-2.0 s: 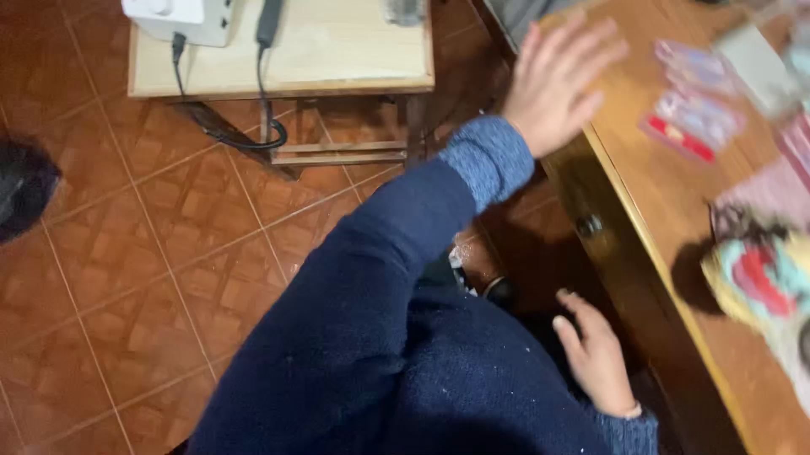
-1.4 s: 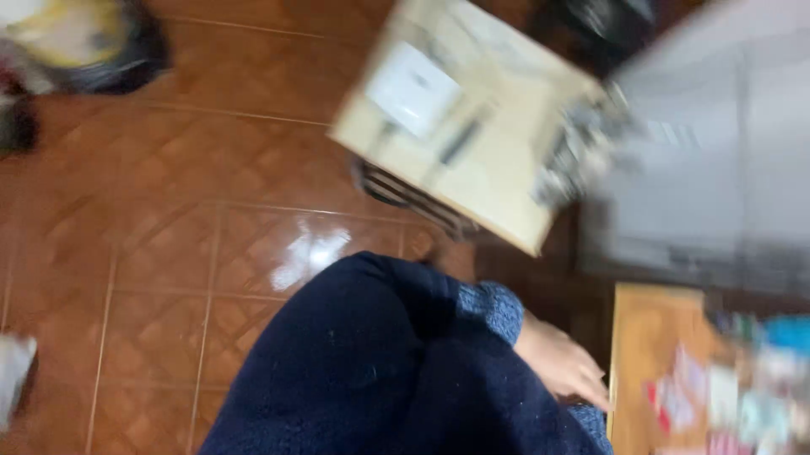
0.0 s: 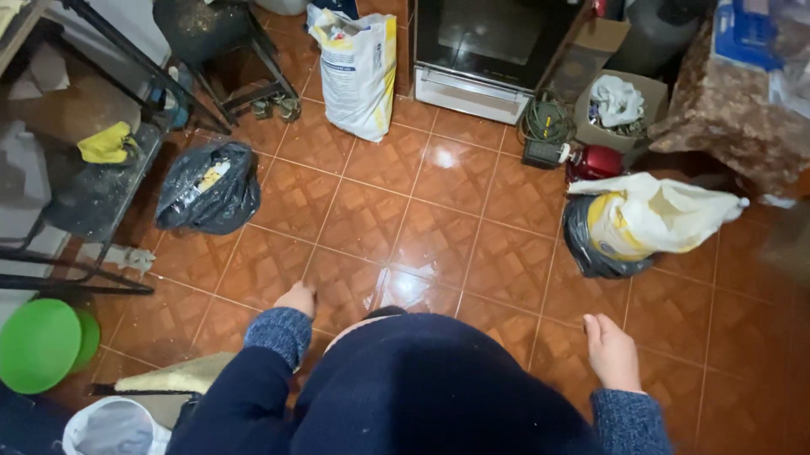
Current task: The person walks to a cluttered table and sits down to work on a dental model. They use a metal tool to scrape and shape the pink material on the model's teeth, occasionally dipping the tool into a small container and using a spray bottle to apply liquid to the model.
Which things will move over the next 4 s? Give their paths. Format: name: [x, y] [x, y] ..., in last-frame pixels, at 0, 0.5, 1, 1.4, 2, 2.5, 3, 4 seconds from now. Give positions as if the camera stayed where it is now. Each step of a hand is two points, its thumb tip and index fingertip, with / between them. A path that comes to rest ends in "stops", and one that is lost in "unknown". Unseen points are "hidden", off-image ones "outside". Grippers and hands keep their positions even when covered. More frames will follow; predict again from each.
left hand: [315, 293]/[314, 293] [290, 315]/[286, 317] [292, 262]/[288, 256] [271, 259]/[277, 260] [296, 234]/[297, 234] [318, 227]/[317, 224] [333, 233]/[332, 231] [423, 270]/[401, 283]
right hand: [589, 317]/[590, 325] [513, 223]/[522, 218] [494, 39]/[505, 32] outside unknown

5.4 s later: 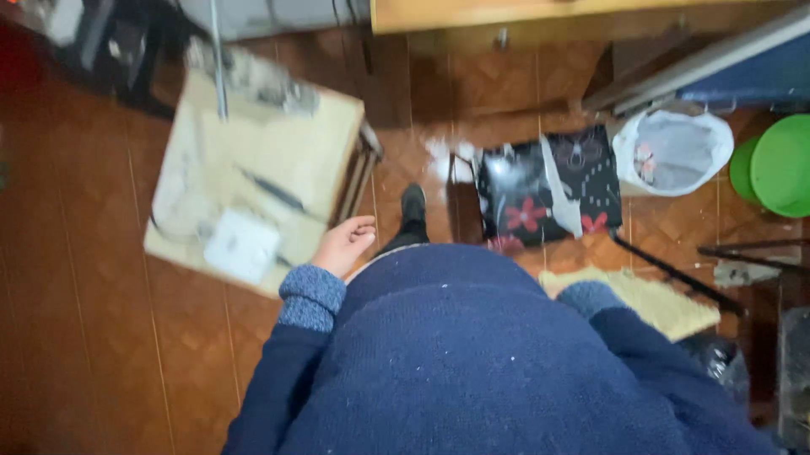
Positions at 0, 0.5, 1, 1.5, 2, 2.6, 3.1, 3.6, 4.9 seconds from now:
left hand: [369, 238]/[370, 222] [383, 156]/[384, 138] [395, 107]/[389, 84] [466, 15]/[456, 6] outside outside outside outside outside
right hand: [519, 280]/[527, 263] [548, 202]/[555, 190] [572, 113]/[569, 97] [613, 40]/[620, 39] [658, 3]/[663, 4] outside outside [559, 66]/[565, 43] [461, 35]/outside

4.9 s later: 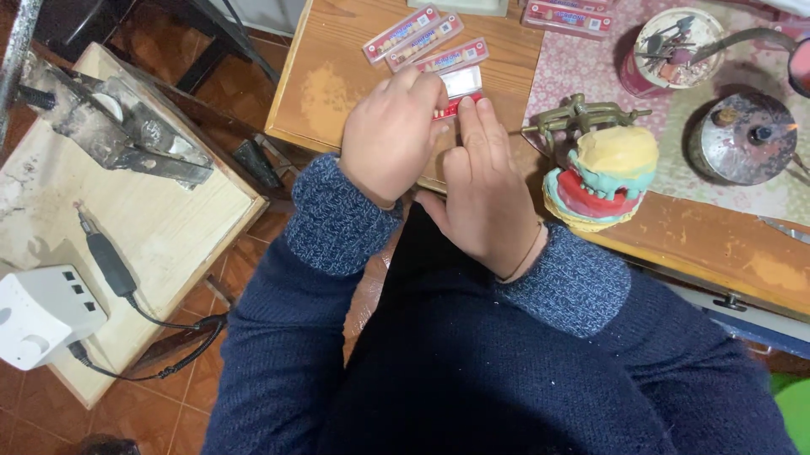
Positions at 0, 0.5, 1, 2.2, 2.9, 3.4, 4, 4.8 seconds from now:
grey corded dental handpiece: [108, 259] [108, 259] [108, 259] [58, 286] [204, 290] [261, 227] [247, 272] [269, 309]
left hand: [446, 126]/[437, 103] [446, 122]/[435, 105] [433, 134]/[418, 121] [93, 276]/[96, 279] [244, 348]/[235, 339] [101, 322]/[104, 319] [162, 305]/[161, 311] [241, 341]/[227, 338]
right hand: [417, 195]/[450, 151] [418, 195]/[452, 158] [424, 203]/[439, 159] [301, 273]/[247, 256] [197, 292]/[189, 284] [245, 225]/[242, 216] [241, 280]/[210, 236] [257, 337]/[289, 302]

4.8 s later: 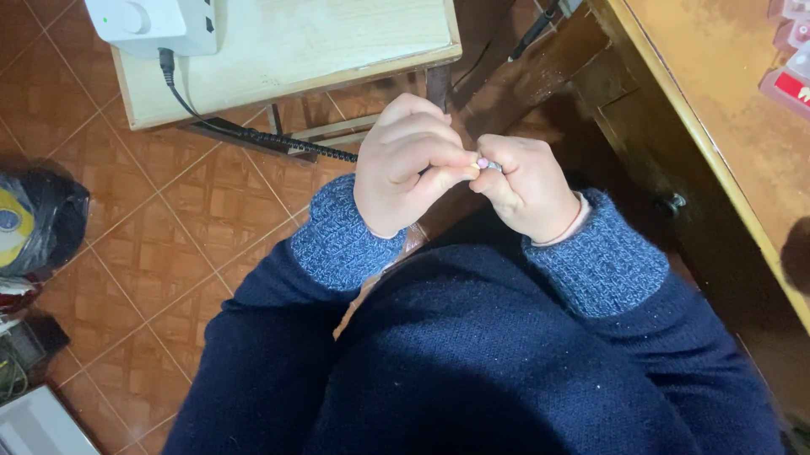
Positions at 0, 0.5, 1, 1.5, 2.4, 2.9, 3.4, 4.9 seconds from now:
grey corded dental handpiece: [494, 167] [492, 169] [492, 171] [494, 171] [493, 175] [491, 178] [524, 164] [509, 135]
small artificial tooth: [473, 161] [476, 164] [476, 167] [475, 168] [473, 174] [471, 178] [466, 155] hidden
left hand: [470, 174]/[471, 162] [475, 174]/[468, 167] [477, 172]/[465, 168] [477, 173]/[465, 169] [468, 179]/[466, 177] [469, 185]/[464, 180] [463, 167]/[465, 157] [227, 47]/[229, 46]
right hand: [461, 182]/[485, 174] [466, 179]/[485, 174] [463, 177]/[490, 177] [462, 173]/[492, 174] [464, 184]/[487, 186] [460, 184]/[478, 187] [485, 158]/[480, 162] [481, 136]/[499, 119]

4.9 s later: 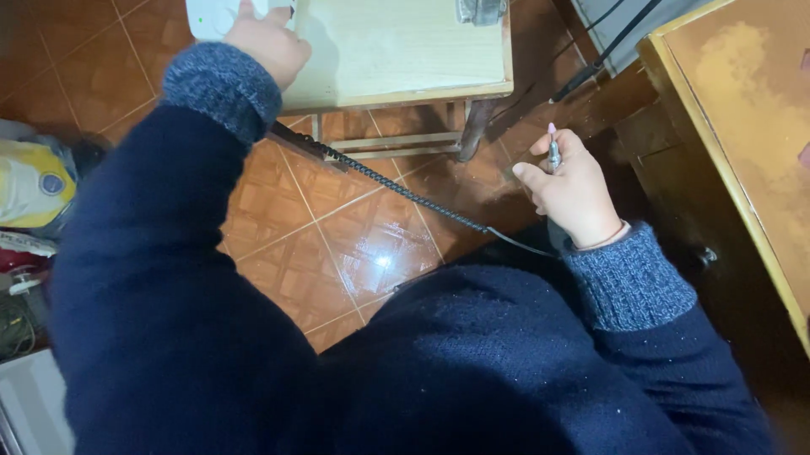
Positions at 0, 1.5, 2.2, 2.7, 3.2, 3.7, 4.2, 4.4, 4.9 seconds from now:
grey corded dental handpiece: [554, 171] outside [577, 103] stops
small artificial tooth: hidden hidden hidden [745, 123] [728, 125] stops
left hand: [288, 58]/[288, 57] [335, 49]/[333, 49] [728, 132]/[735, 120] [768, 130]/[786, 109] outside outside outside outside outside
right hand: [519, 167]/[539, 153] [564, 209]/[566, 203] outside outside outside outside outside outside outside

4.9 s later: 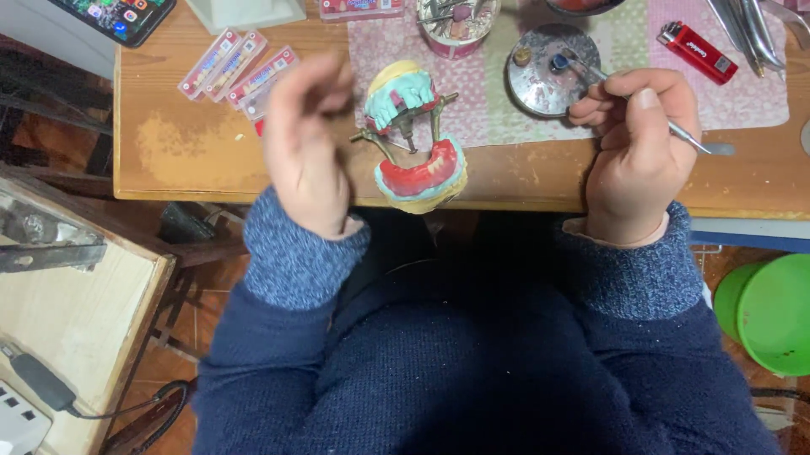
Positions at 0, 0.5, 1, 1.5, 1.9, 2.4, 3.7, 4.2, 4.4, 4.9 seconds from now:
dental model on hinged articulator: [411, 136] [403, 147] [401, 142] [401, 142] [400, 143] [400, 142] [405, 141] [405, 154] [403, 151] [403, 148]
metal wax carving tool: [639, 106] [597, 135] [514, 223] [518, 222] [514, 226] [499, 236] hidden [547, 179] [485, 167] [481, 161]
left hand: [334, 120]/[350, 69] [440, 221]/[405, 155] [437, 207]/[408, 156] [439, 207]/[409, 157] [439, 207]/[408, 160] [439, 206]/[411, 161] [437, 200]/[417, 160] [437, 231]/[406, 154] [419, 188]/[407, 160] [408, 173]/[402, 170]
right hand: [649, 90]/[623, 91] [602, 122]/[567, 94] [454, 201]/[482, 213] [453, 199]/[485, 212] [447, 199]/[479, 213] [438, 207]/[463, 220] [414, 185]/[445, 192] [494, 146]/[492, 140] [435, 201]/[474, 169] [428, 211]/[478, 170]

